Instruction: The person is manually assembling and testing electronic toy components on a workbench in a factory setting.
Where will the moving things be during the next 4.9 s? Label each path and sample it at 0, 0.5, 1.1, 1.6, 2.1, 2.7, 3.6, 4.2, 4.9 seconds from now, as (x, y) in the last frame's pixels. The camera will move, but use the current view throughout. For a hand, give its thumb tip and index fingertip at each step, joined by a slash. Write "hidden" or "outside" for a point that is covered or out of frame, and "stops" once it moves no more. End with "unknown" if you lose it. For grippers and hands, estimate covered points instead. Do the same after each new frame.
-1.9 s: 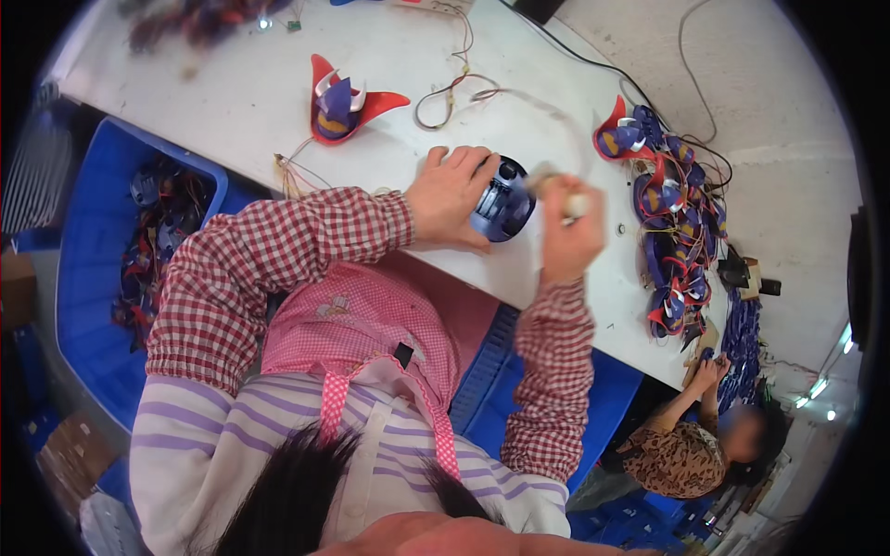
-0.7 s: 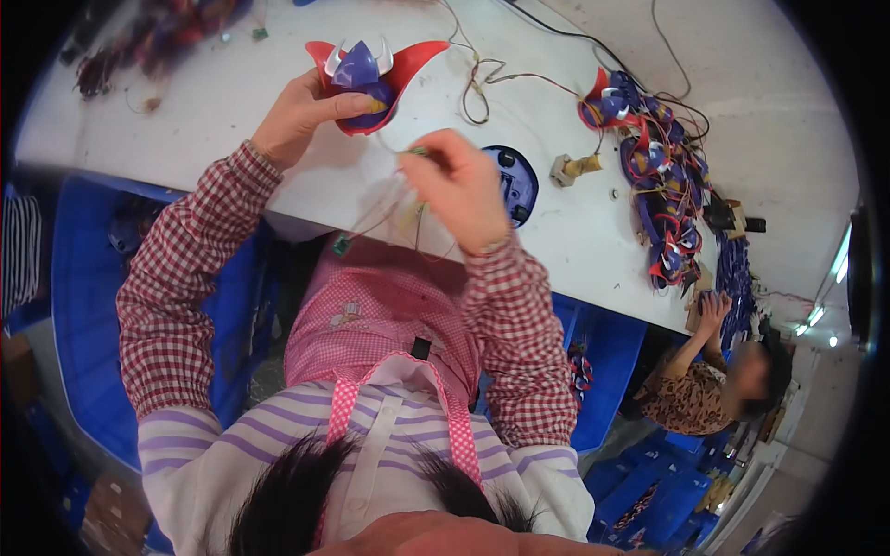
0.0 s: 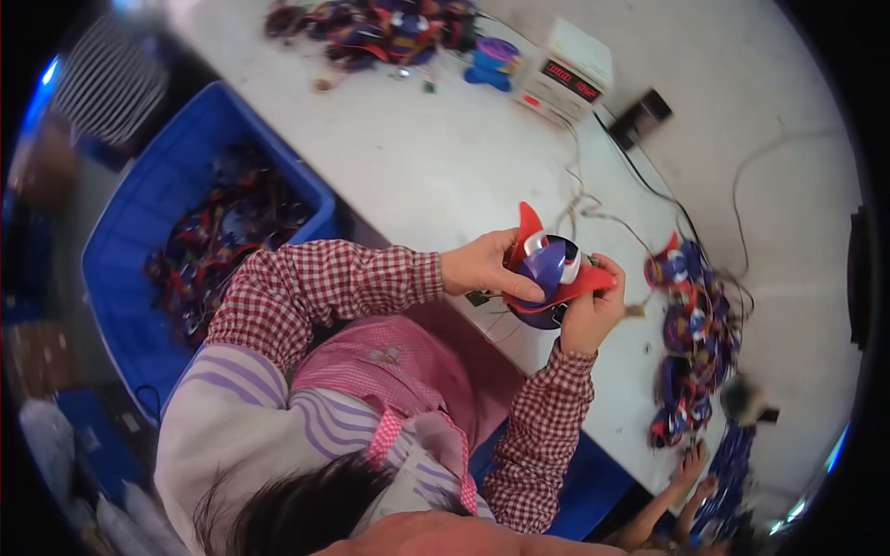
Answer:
purple horned toy head with red collar: (549, 268) (284, 46) (367, 28) stops
round purple battery base: (545, 306) (271, 61) (308, 51) (308, 51) (308, 51) (308, 51) (308, 51) hidden hidden
wired test plug with wooden handle: (633, 310) (633, 310) (633, 310) (633, 310) (633, 310) (633, 310) (633, 310) (633, 310) (582, 318)
purple horned toy head with red collar: (670, 265) (670, 265) (670, 265) (670, 265) (670, 280) (621, 163) (515, 185) (480, 180) (480, 180)
round purple battery base: hidden (687, 257) (687, 257) (694, 263) (684, 283) (723, 235) (573, 332) (558, 313) (560, 316)
small green circuit board with wires: hidden hidden hidden hidden (685, 276) (631, 203) (487, 259) (461, 239) (461, 239)
left hand: (529, 297)/(544, 256) (280, 85)/(297, 81) (327, 42)/(327, 40) (678, 269)/(698, 248) (666, 289)/(682, 267) (634, 170)/(628, 142) (516, 208)/(513, 158) (482, 180)/(479, 135) (558, 287)/(553, 277)
right hand: (582, 265)/(592, 253) (477, 210)/(495, 189) (678, 328)/(683, 325) (706, 260)/(707, 254) (696, 275)/(694, 265) (727, 244)/(724, 249) (595, 347)/(588, 345) (614, 337)/(618, 343) (584, 322)/(595, 314)

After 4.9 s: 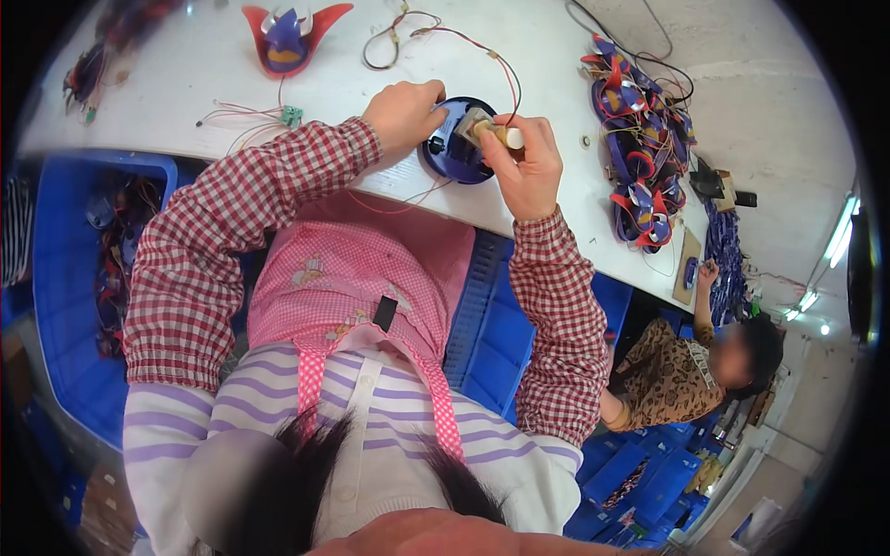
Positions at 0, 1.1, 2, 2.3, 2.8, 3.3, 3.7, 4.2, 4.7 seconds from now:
wired test plug with wooden handle: (489, 132) (476, 143) stops
small green circuit board with wires: (291, 115) hidden (280, 129) (271, 132) (303, 107) (293, 108) (297, 97) stops
left hand: (441, 109)/(432, 100) (339, 67)/(348, 54) (278, 119)/(275, 115) (272, 125)/(271, 124) (215, 184)/(207, 161) (251, 203)/(243, 189) (266, 190)/(268, 194) (277, 201)/(276, 207) (281, 199)/(281, 204)
right hand: (488, 136)/(498, 122) (469, 150)/(482, 135) (292, 246)/(289, 217) (270, 223)/(272, 202) (297, 228)/(292, 220) (302, 239)/(295, 232) (299, 217)/(295, 214) stops

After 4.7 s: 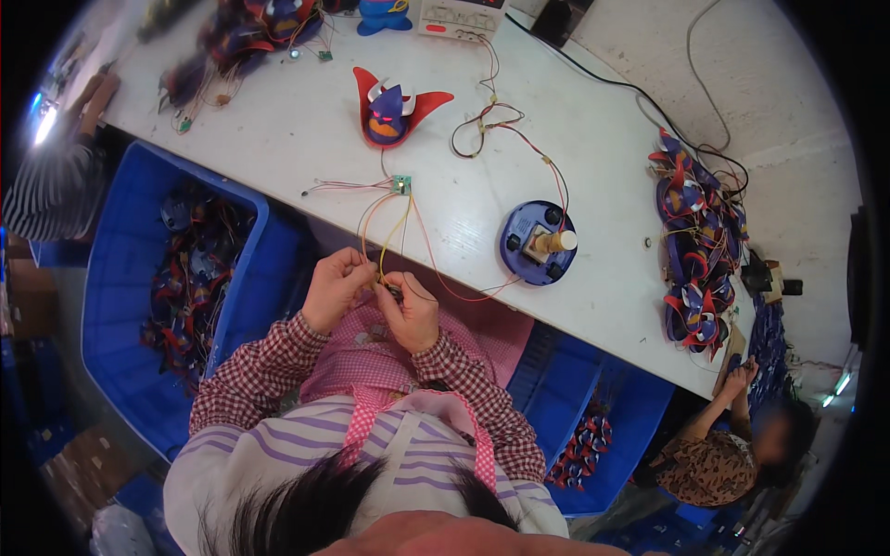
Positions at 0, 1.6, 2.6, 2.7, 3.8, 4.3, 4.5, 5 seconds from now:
wired test plug with wooden handle: (548, 243) (548, 243) (556, 232) (557, 231) (613, 221) stops
purple horned toy head with red collar: (387, 114) (387, 114) (387, 114) (387, 114) (395, 111) (496, 175) (536, 221) (487, 195)
round purple battery base: (538, 242) (538, 242) (543, 238) (544, 236) (535, 237) (535, 237) (534, 241) (491, 235)
small green circuit board with wires: (400, 183) (411, 192) (408, 186) (408, 186) (391, 185) (550, 217) (596, 215) hidden
left hand: (371, 269)/(369, 273) (380, 271)/(378, 279) (536, 278)/(554, 196) (536, 277)/(553, 195) (410, 141)/(377, 101) (496, 211)/(491, 158) (530, 256)/(530, 199) (471, 251)/(475, 165)
right hand: (381, 292)/(383, 280) (388, 296)/(392, 285) (548, 237)/(564, 221) (545, 235)/(560, 221) (396, 199)/(407, 180) (539, 224)/(543, 213) (560, 233)/(566, 221) (521, 214)/(534, 182)

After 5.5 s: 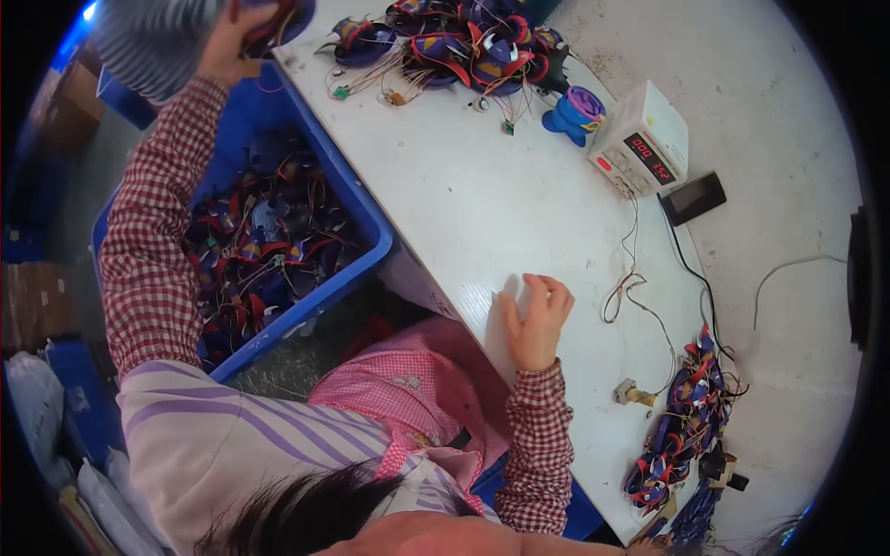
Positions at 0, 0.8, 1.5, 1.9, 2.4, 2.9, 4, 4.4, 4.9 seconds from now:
purple horned toy head with red collar: (268, 17) (455, 89) hidden hidden hidden hidden hidden hidden hidden
round purple battery base: (282, 24) (437, 99) hidden hidden hidden hidden hidden hidden hidden
purple horned toy head with red collar: hidden (649, 456) (649, 456) (648, 463) (669, 454) (630, 439) (557, 248) stops
round purple battery base: hidden (639, 463) (639, 463) (634, 467) (632, 480) (630, 482) (598, 395) (594, 390) (584, 381)
small green circuit board with wires: hidden hidden hidden hidden hidden (629, 482) (520, 290) (523, 295) (527, 300)
left hand: (273, 22)/(269, 4) (440, 95)/(432, 75) (639, 467)/(670, 465) (639, 458)/(659, 458) (655, 465)/(671, 446) (607, 458)/(642, 437) (549, 247)/(569, 257) (564, 319)/(578, 309) (587, 355)/(592, 344)
right hand: (508, 296)/(525, 277) (542, 301)/(558, 294) (638, 480)/(632, 480) (638, 472)/(635, 474) (632, 496)/(639, 488) (627, 495)/(633, 482) (590, 418)/(580, 411) (616, 418)/(627, 413) (631, 391)/(637, 383)

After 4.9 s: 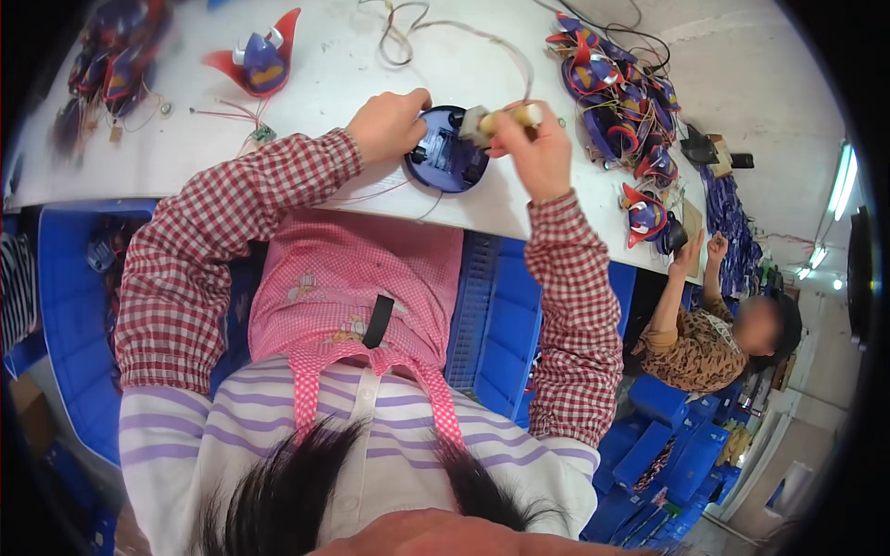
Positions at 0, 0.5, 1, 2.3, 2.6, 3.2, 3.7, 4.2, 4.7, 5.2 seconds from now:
wired test plug with wooden handle: (495, 122) (464, 139) (455, 143) (465, 144) stops
small green circuit board with wires: (261, 133) (261, 133) (261, 133) (260, 132) (257, 131) (263, 130) (279, 128) (286, 125) stops
left hand: (423, 121)/(423, 106) (418, 119)/(423, 104) (406, 121)/(409, 102) (249, 239)/(255, 231) (243, 235)/(261, 241) (241, 242)/(253, 243) (244, 136)/(266, 106) (267, 140)/(289, 116) (268, 141)/(290, 116) (234, 202)/(239, 176)
right hand: (504, 116)/(510, 104) (460, 144)/(472, 129) (442, 149)/(453, 139) (255, 249)/(248, 225) (262, 242)/(255, 224) (265, 227)/(263, 206) (256, 244)/(253, 219) (262, 237)/(275, 231) (264, 246)/(274, 237) (272, 251)/(279, 248)

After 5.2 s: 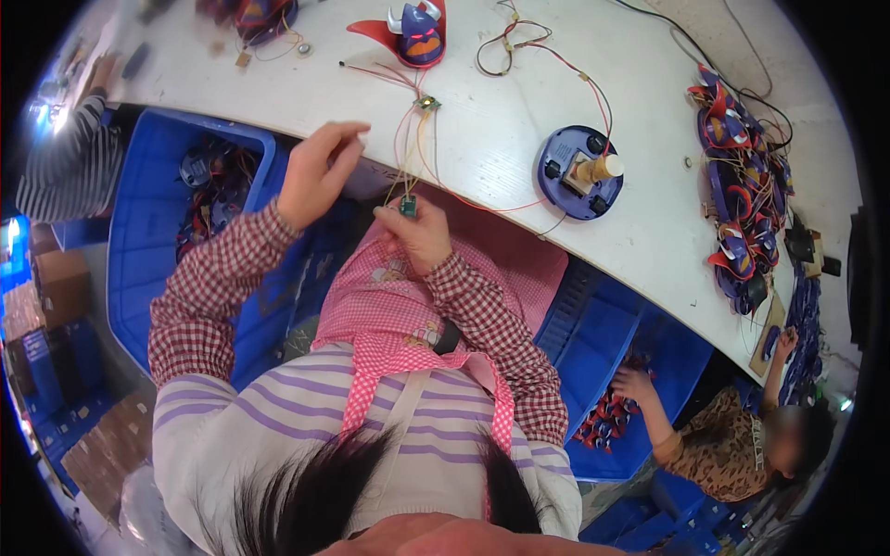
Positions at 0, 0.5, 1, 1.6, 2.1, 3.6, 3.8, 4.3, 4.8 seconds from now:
wired test plug with wooden handle: (591, 171) (591, 171) (591, 171) (591, 171) (591, 171) (591, 171) (590, 159) (662, 151) (650, 139)
left hand: (356, 156)/(368, 133) (406, 216)/(415, 200) (410, 209)/(411, 202) (400, 195)/(414, 194) (401, 182)/(422, 181) (441, 209)/(424, 143) (557, 215)/(573, 117) (564, 202)/(568, 126) (450, 59)/(409, 20)
right hand: (379, 216)/(386, 215) (395, 220)/(410, 213) (400, 222)/(411, 213) (407, 218)/(407, 204) (419, 213)/(424, 198) (558, 222)/(599, 194) (579, 172)/(606, 144) (671, 147)/(676, 144) (535, 109)/(556, 84)

